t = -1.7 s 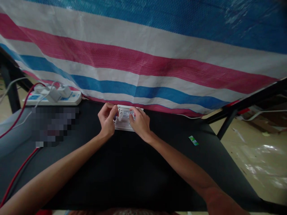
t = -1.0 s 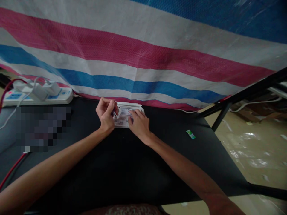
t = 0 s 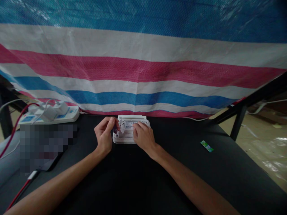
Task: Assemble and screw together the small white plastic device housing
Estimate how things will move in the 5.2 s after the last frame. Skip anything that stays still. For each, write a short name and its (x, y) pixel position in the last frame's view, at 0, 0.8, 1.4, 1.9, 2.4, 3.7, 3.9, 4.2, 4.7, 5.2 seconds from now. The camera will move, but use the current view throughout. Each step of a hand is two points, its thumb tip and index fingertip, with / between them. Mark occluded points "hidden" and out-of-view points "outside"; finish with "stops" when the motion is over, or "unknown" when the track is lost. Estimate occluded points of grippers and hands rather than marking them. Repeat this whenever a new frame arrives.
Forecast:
right hand: (135, 128)/(132, 128) (133, 141)/(124, 138) unknown

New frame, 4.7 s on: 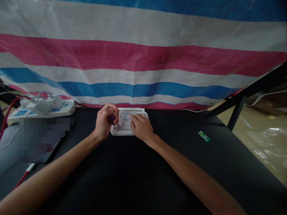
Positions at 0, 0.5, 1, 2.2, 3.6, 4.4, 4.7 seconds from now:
small red and blue screwdriver: (111, 118) (113, 118) (109, 117) (114, 120) (109, 118) (112, 120) (113, 124)
left hand: (115, 109)/(116, 110) (112, 107)/(115, 113) (113, 108)/(113, 113) (113, 109)/(117, 119) (114, 109)/(108, 124) (113, 111)/(116, 117) (113, 113)/(116, 122)

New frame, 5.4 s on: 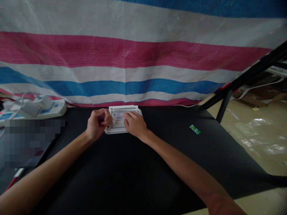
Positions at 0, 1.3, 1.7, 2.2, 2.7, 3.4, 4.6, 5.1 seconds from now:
small red and blue screwdriver: hidden (102, 118) (103, 120) (104, 123) (105, 122) (103, 121) (98, 111) (100, 113)
left hand: (106, 109)/(105, 120) (105, 111)/(104, 120) (106, 116)/(101, 123) (106, 114)/(108, 123) (102, 113)/(109, 121) (103, 108)/(108, 119) (102, 112)/(101, 103) (102, 119)/(101, 101)

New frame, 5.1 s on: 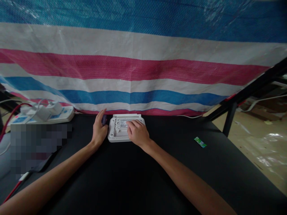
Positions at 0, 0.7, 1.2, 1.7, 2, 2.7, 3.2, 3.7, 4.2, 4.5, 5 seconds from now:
small red and blue screwdriver: (104, 120) (107, 120) (107, 121) (99, 114) (111, 117) (126, 127) (129, 123) (129, 121) (128, 122) (139, 117) (143, 104)
left hand: (106, 127)/(107, 109) (107, 127)/(111, 113) (107, 126)/(112, 114) (104, 114)/(99, 106) (114, 118)/(112, 109) (126, 132)/(124, 122) (122, 126)/(122, 130) (121, 122)/(119, 127) (122, 123)/(120, 129) (116, 120)/(117, 122) (123, 131)/(128, 123)
right hand: (129, 127)/(125, 124) (141, 116)/(137, 116) (144, 118)/(141, 118) (145, 118)/(141, 118) (145, 117)/(141, 118) (129, 126)/(128, 126) (132, 118)/(133, 121) (131, 116)/(131, 119) (130, 118)/(123, 121) (132, 117)/(128, 119) (136, 107)/(137, 112)

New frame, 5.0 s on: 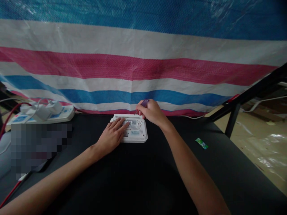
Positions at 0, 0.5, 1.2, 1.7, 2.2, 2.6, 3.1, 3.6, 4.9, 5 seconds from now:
small red and blue screwdriver: (144, 105) (147, 109) (146, 111) (148, 112) (143, 117) (144, 118) (144, 116) (144, 114) stops
right hand: (137, 107)/(138, 113) (142, 111)/(143, 115) (139, 107)/(142, 112) (145, 109)/(148, 111) (144, 108)/(147, 111) (145, 107)/(150, 110) (148, 107)/(144, 111) (144, 107)/(145, 110) stops

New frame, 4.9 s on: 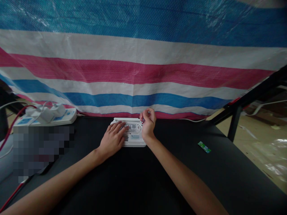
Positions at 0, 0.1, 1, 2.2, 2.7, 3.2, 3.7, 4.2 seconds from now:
right hand: (145, 110)/(145, 112) (145, 110)/(146, 112) (147, 109)/(147, 112) (146, 110)/(148, 113) (148, 108)/(148, 113) stops

